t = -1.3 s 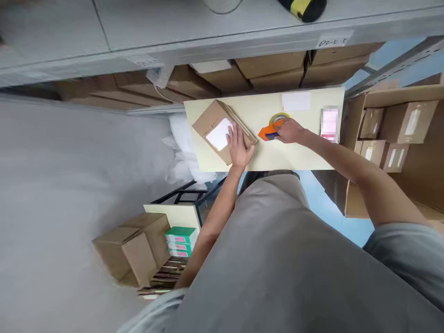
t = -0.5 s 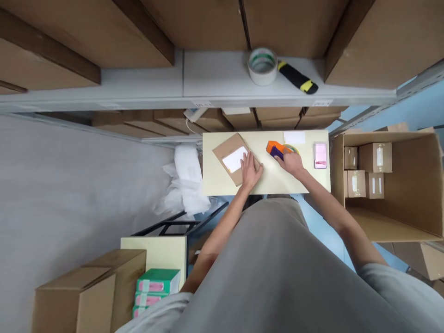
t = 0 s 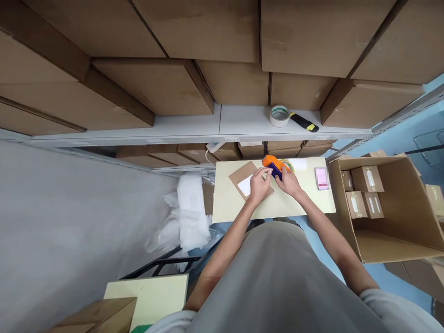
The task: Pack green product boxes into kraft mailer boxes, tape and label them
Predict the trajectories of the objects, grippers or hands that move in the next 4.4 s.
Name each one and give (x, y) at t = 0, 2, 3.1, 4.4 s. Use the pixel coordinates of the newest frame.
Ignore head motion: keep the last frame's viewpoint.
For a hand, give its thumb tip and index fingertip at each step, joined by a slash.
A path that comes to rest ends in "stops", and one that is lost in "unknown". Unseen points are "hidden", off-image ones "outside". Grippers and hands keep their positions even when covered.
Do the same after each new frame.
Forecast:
kraft mailer box: (246, 180) (255, 186) (259, 191) (259, 185)
orange and blue tape dispenser: (275, 166) (288, 181) (287, 178) (241, 113)
left hand: (269, 171)/(273, 172) (253, 159)/(249, 168) (248, 192)/(239, 188) (247, 144)/(241, 135)
right hand: (277, 176)/(279, 169) (273, 190)/(266, 192) (283, 184)/(283, 186) (241, 121)/(238, 111)

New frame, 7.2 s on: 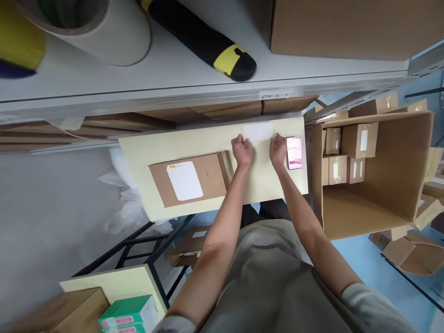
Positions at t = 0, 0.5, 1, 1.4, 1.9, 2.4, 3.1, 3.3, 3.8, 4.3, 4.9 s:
white shipping label: (258, 131) (259, 132) (263, 131) (281, 131) (283, 132) (286, 137) (260, 175) (237, 182) (246, 208) (269, 197) (263, 211)
left hand: (249, 137)/(249, 136) (246, 134)/(246, 136) (270, 136)/(273, 136) (269, 135)/(271, 124) (268, 137)/(275, 127) (270, 139)/(275, 129) (270, 194)/(273, 183) (250, 201)/(254, 188) (249, 232)/(251, 207) (206, 235)/(232, 215) (233, 228)/(232, 220)
right hand: (273, 136)/(274, 133) (270, 136)/(271, 132) (271, 123)/(273, 130) (288, 121)/(287, 128) (294, 126)/(293, 133) (300, 135)/(299, 141) (255, 200)/(250, 199) (246, 213)/(246, 203) (251, 236)/(238, 204) (273, 234)/(268, 181) (261, 264)/(258, 202)

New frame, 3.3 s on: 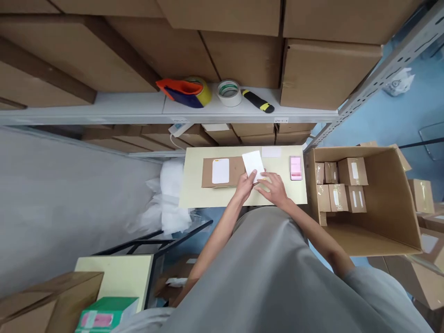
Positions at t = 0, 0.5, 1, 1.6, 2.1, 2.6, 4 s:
white shipping label: (253, 164) (257, 172) (270, 159) (267, 167) (269, 166) (274, 156) hidden
left hand: (260, 169)/(263, 171) (257, 178)/(259, 180) (239, 165)/(249, 172) (250, 170)/(249, 173) (257, 171)/(259, 173) (268, 184)/(266, 185) (230, 180)/(229, 181)
right hand: (255, 186)/(256, 182) (258, 180)/(252, 172) (270, 169)/(271, 154) (261, 191)/(264, 164) (257, 206)/(257, 174) (262, 197)/(261, 165) (228, 183)/(237, 171)

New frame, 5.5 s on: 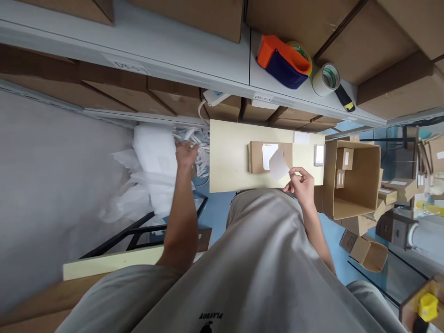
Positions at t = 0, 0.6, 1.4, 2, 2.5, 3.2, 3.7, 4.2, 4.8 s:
kraft mailer box: (269, 156) (269, 156) (269, 156) (269, 156) (271, 155) (266, 154) (280, 154) (277, 154) (285, 155)
white shipping label: (279, 165) (268, 163) (271, 169) (261, 176) (265, 179) (261, 168) (276, 141) (266, 161) (291, 164)
right hand: (288, 170)/(289, 174) (268, 180)/(266, 181) (279, 167)/(279, 170) (282, 180)/(282, 183) (286, 155)/(284, 151) (286, 153)/(283, 147) (284, 169)/(280, 170) (293, 163)/(292, 157) (300, 165)/(297, 167)

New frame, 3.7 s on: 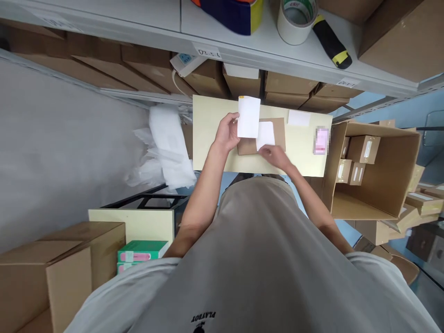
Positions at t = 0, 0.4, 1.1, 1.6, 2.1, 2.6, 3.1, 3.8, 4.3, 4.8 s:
white shipping label: (248, 117) (236, 141) (263, 146) (266, 147) (274, 124) (267, 136) (266, 137) (265, 135) (268, 137) (267, 137)
left hand: (238, 113)/(237, 116) (228, 139)/(226, 141) (257, 143)/(250, 146) (259, 144)/(252, 146) (259, 124)/(255, 122) (259, 138)/(258, 137) (258, 136)/(257, 137) (256, 135)/(255, 136) (260, 137)/(259, 138) (258, 138)/(258, 139)
right hand: (262, 152)/(259, 154) (280, 147)/(282, 140) (275, 147)/(274, 151) (272, 150)/(273, 154) (279, 126)/(282, 132) (270, 137)/(275, 141) (272, 139)/(272, 142) (271, 138)/(271, 140) (274, 140)/(276, 143) (274, 140)/(275, 143)

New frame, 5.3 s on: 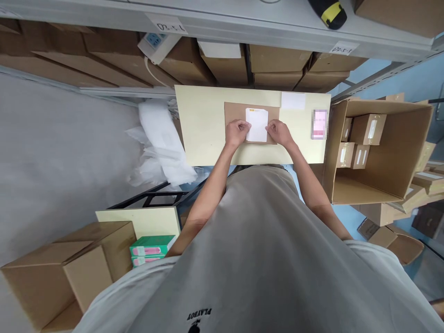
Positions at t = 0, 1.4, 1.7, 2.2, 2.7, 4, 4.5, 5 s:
kraft mailer box: (252, 123) (252, 123) (252, 123) (252, 123) (252, 123) (252, 123) (252, 123) (279, 150)
left hand: (249, 126)/(249, 127) (250, 120)/(247, 120) (260, 130)/(260, 117) (259, 141)/(254, 116) (260, 142)/(255, 116) (253, 146)/(248, 124) (236, 153)/(224, 137) (258, 156)/(257, 141)
right hand: (267, 128)/(268, 130) (267, 122)/(267, 121) (256, 130)/(258, 115) (254, 141)/(258, 116) (256, 139)/(260, 115) (267, 160)/(262, 144) unknown

